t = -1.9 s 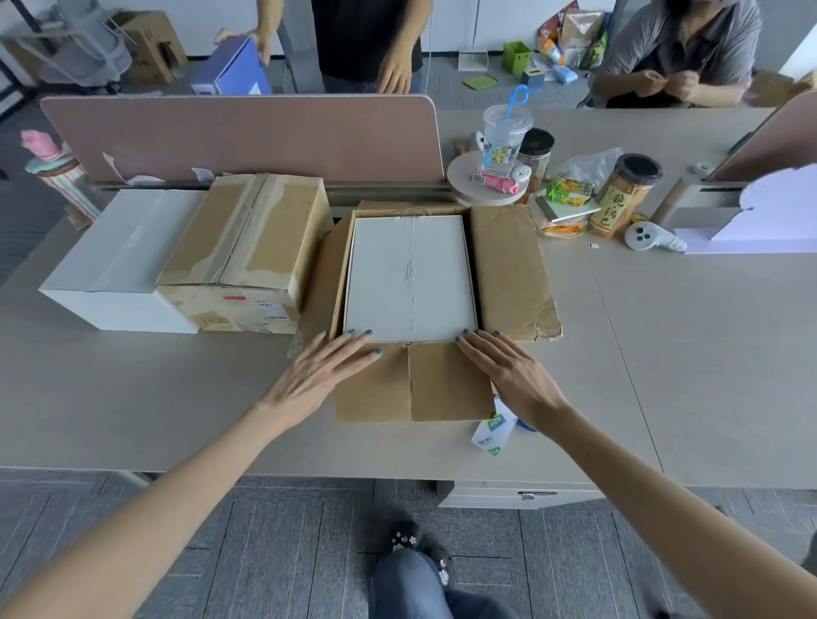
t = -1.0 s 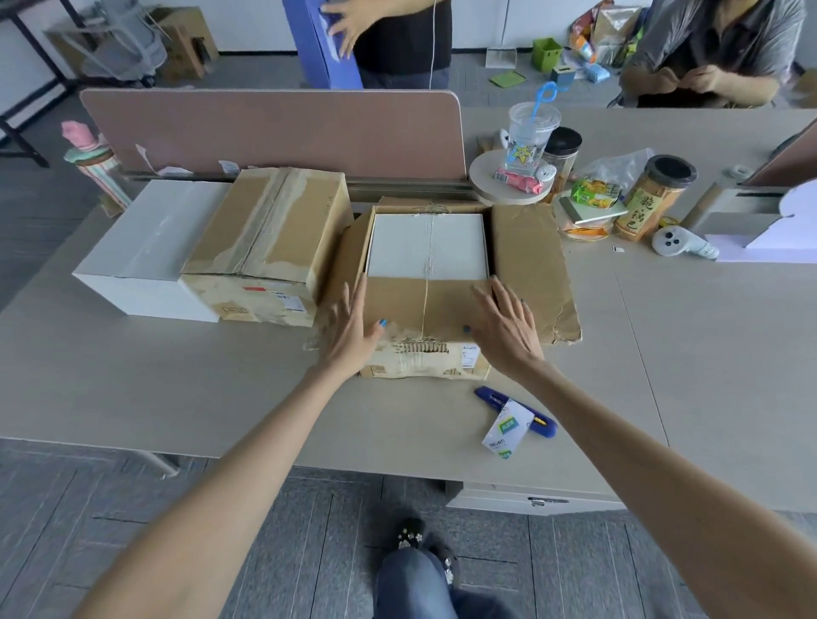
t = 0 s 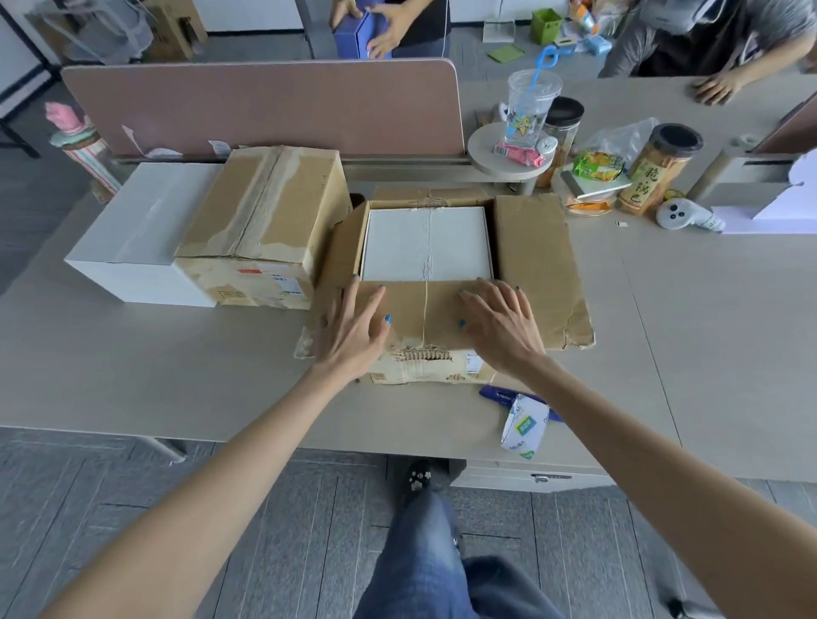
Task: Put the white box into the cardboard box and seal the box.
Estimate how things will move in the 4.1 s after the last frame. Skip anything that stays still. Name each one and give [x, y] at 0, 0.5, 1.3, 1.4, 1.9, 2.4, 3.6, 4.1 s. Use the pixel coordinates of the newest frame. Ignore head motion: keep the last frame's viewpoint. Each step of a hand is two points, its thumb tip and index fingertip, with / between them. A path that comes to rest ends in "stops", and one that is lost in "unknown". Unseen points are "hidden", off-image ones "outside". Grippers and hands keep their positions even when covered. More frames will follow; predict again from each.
left hand: [383, 318]/[380, 286] [392, 227]/[390, 203] [346, 163]/[372, 169] [362, 173]/[381, 182] [376, 220]/[376, 207] [360, 205]/[352, 220] [383, 168]/[386, 161] [429, 201]/[432, 183]
right hand: [468, 321]/[464, 290] [459, 224]/[461, 200] [486, 180]/[494, 182] [482, 190]/[493, 184] [486, 204]/[494, 199] [503, 209]/[496, 207] [528, 181]/[532, 179] [481, 199]/[483, 196]

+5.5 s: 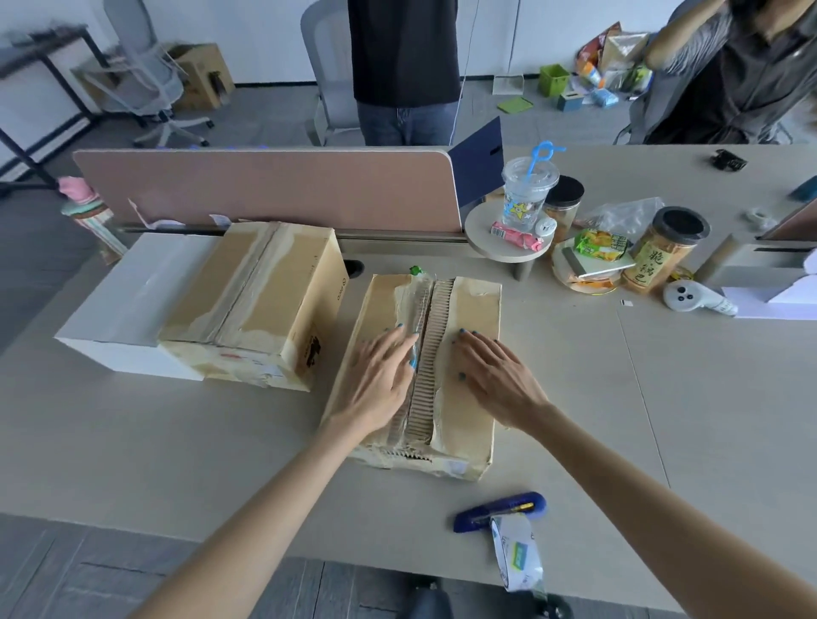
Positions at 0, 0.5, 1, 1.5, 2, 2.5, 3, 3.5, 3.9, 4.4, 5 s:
brown cardboard box with torn flaps: [419, 376] [435, 379] [435, 379] [435, 379] [435, 379] [435, 379] [435, 379] [435, 379] [434, 377] [425, 392] [438, 403]
roll of clear tape with white core: [516, 551] [516, 551] [515, 550] [534, 557] [547, 561] [506, 545] [503, 508] [424, 373] [421, 324] [424, 338] [443, 361]
blue utility knife: [499, 512] [499, 512] [499, 512] [514, 495] [526, 480] [517, 428] [502, 365] [461, 277] [447, 262] [445, 282] [468, 280]
left hand: [409, 360]/[415, 331] [466, 476]/[460, 444] [509, 532]/[492, 537] [537, 576]/[529, 556] [553, 564]/[541, 555] [515, 537]/[501, 533] [520, 501]/[506, 479] [429, 357]/[413, 362] [429, 307]/[419, 320] [431, 316]/[425, 330] [456, 348]/[441, 343]
right hand: [463, 370]/[458, 338] [531, 447]/[505, 420] [557, 492]/[531, 483] [547, 501]/[536, 502] [557, 509]/[555, 509] [558, 465]/[556, 463] [539, 395]/[532, 382] [485, 291]/[484, 285] [462, 265]/[467, 261] [464, 285]/[463, 276] [495, 292]/[496, 285]

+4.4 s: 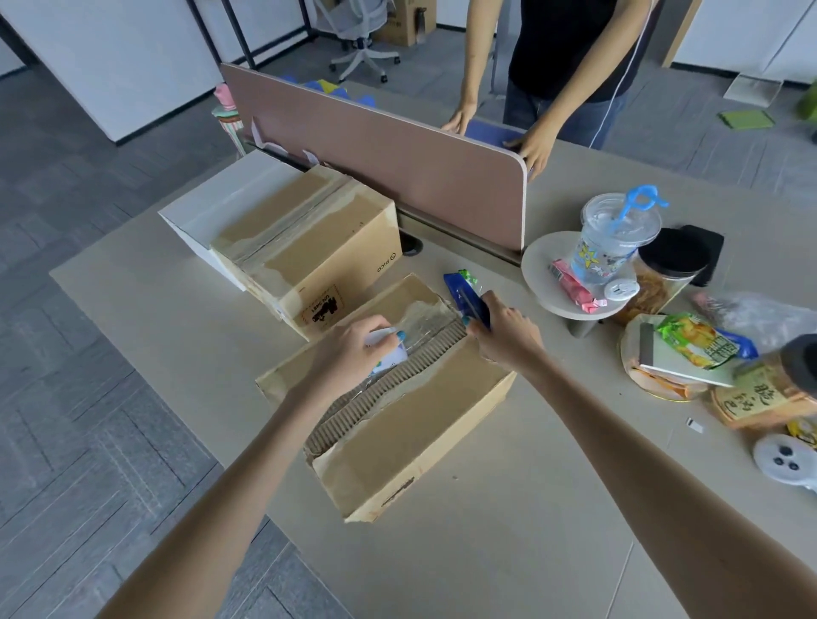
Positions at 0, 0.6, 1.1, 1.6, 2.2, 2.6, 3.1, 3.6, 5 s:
brown cardboard box with torn flaps: [389, 398] [383, 420] [389, 422] [384, 416] [382, 409] [381, 409] [382, 409] [384, 408] [390, 404]
roll of clear tape with white core: [388, 350] [377, 393] [383, 373] [392, 395] [398, 387] [401, 383] [406, 381] [409, 377] hidden
blue utility knife: [467, 301] [477, 312] [478, 288] [475, 313] [474, 344] [470, 353] [472, 352] [473, 360] [469, 329]
left hand: [398, 333]/[391, 343] [385, 379]/[386, 365] [381, 344]/[353, 371] [396, 355]/[373, 369] [401, 352]/[381, 361] [403, 352]/[381, 361] [410, 352]/[385, 363] [410, 350]/[386, 364] [410, 344]/[387, 367]
right hand: [470, 315]/[478, 305] [482, 339]/[492, 332] [493, 315]/[497, 305] [487, 334]/[492, 324] [470, 346]/[481, 343] [456, 362]/[467, 369] [462, 366]/[468, 365] [453, 350]/[459, 363] [476, 317]/[466, 336]

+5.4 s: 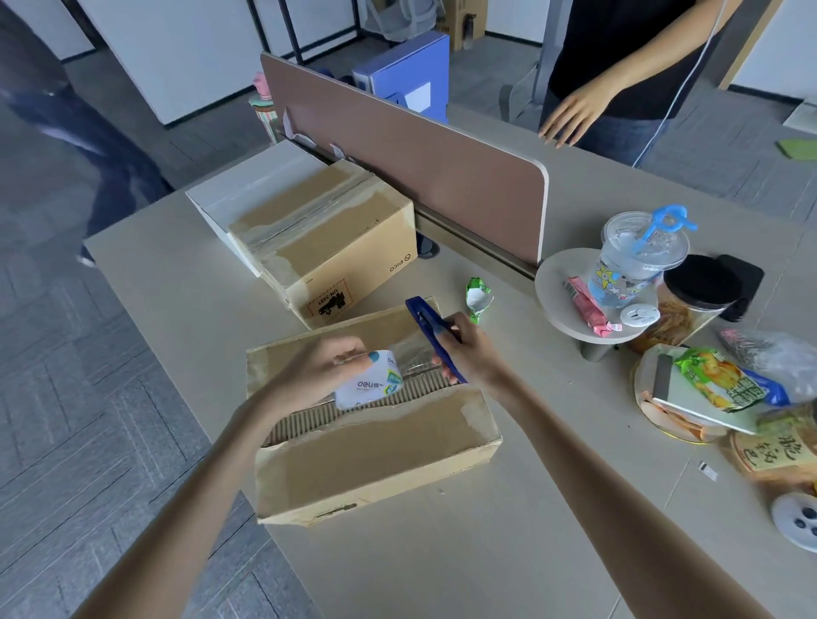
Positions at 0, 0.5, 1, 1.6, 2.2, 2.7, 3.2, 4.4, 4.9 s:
brown cardboard box with torn flaps: [373, 415] [359, 418] [356, 421] [356, 419] [353, 416] [361, 425] [387, 456] [380, 485] [384, 483]
roll of clear tape with white core: [369, 380] [368, 378] [297, 400] [184, 447] [239, 445] [263, 453] [309, 536] [256, 596] [255, 599]
blue utility knife: [435, 337] [405, 344] [403, 341] [401, 341] [394, 341] [315, 374] [318, 434] [307, 509] [293, 561]
left hand: [374, 354]/[365, 373] [373, 360]/[357, 379] [284, 387]/[278, 398] [198, 417]/[190, 435] [251, 420]/[237, 437] [272, 434]/[261, 451] [308, 505]/[297, 527] [284, 554]/[273, 555] [266, 537]/[270, 544]
right hand: [439, 328]/[436, 331] [420, 348]/[416, 349] [416, 344]/[412, 349] [416, 350]/[414, 349] [409, 350]/[407, 349] [332, 383]/[330, 379] [336, 438]/[335, 435] [339, 532]/[327, 508] outside/[335, 592]

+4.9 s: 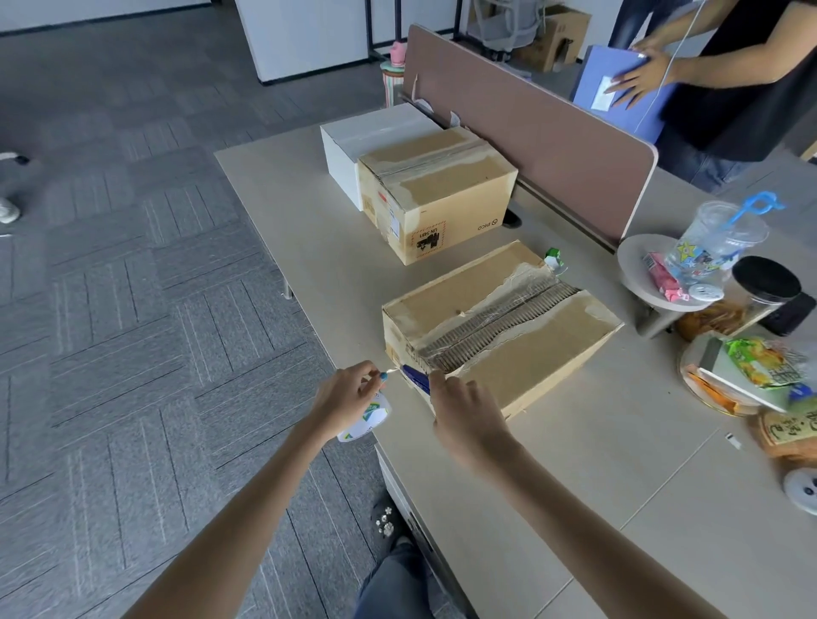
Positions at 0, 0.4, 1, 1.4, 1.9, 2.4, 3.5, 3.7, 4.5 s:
roll of clear tape with white core: [364, 416] [343, 421] [343, 415] [345, 416] [344, 413] [365, 400] [449, 384] [505, 402] [557, 490]
blue utility knife: [416, 379] [411, 391] [385, 316] [422, 307] [404, 314] [424, 354] [480, 359] [539, 387] [579, 497]
left hand: [382, 373]/[377, 384] [358, 376]/[355, 388] [360, 369]/[357, 382] [361, 371]/[357, 383] [359, 369]/[357, 384] [367, 363]/[388, 371] [453, 362]/[448, 370] [510, 386]/[512, 394] [556, 479]/[557, 474]
right hand: [453, 432]/[445, 407] [441, 407]/[429, 388] [426, 347]/[402, 317] [422, 351]/[441, 316] [435, 379]/[433, 325] [428, 337]/[422, 358] [478, 357]/[477, 357] [543, 386]/[539, 382] [581, 488]/[585, 496]

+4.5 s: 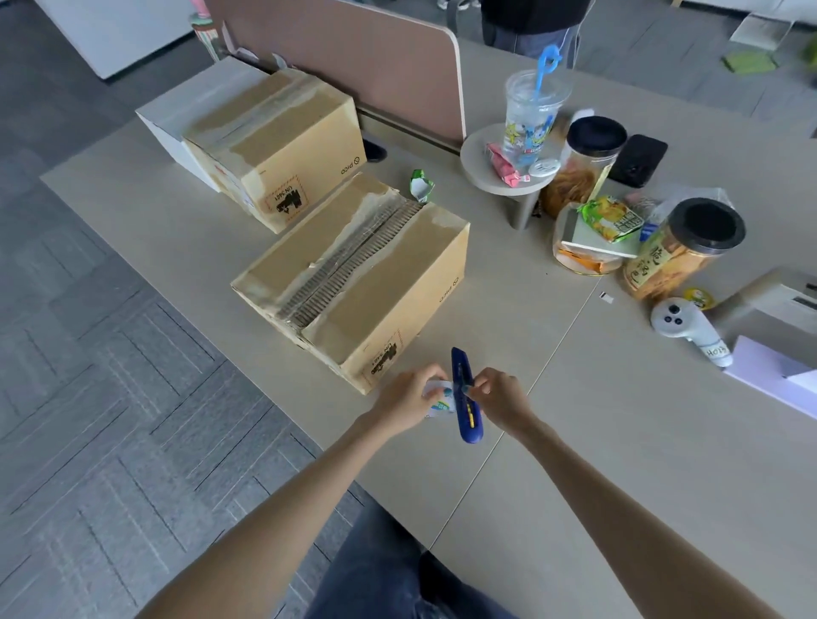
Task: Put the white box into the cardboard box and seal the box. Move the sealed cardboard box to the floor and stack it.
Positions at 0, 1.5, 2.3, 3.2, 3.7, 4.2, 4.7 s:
brown cardboard box with torn flaps: [357, 281] [350, 267] [341, 284] [345, 283] [343, 280] [331, 282] [216, 309]
roll of clear tape with white core: [440, 397] [460, 394] stops
blue utility knife: [466, 396] [480, 383] [480, 383] [480, 383] [480, 383] [480, 383] hidden
left hand: [441, 388]/[442, 383] [338, 289]/[327, 259] [335, 286]/[342, 256] [282, 289]/[239, 265] [275, 303]/[257, 279] [266, 305]/[246, 283] [122, 356]/[91, 317]
right hand: [468, 388]/[473, 392] [351, 265]/[346, 247] [370, 270]/[364, 242] [412, 247]/[407, 231] [415, 261]/[415, 233] [404, 269]/[403, 242] [309, 279]/[306, 246]

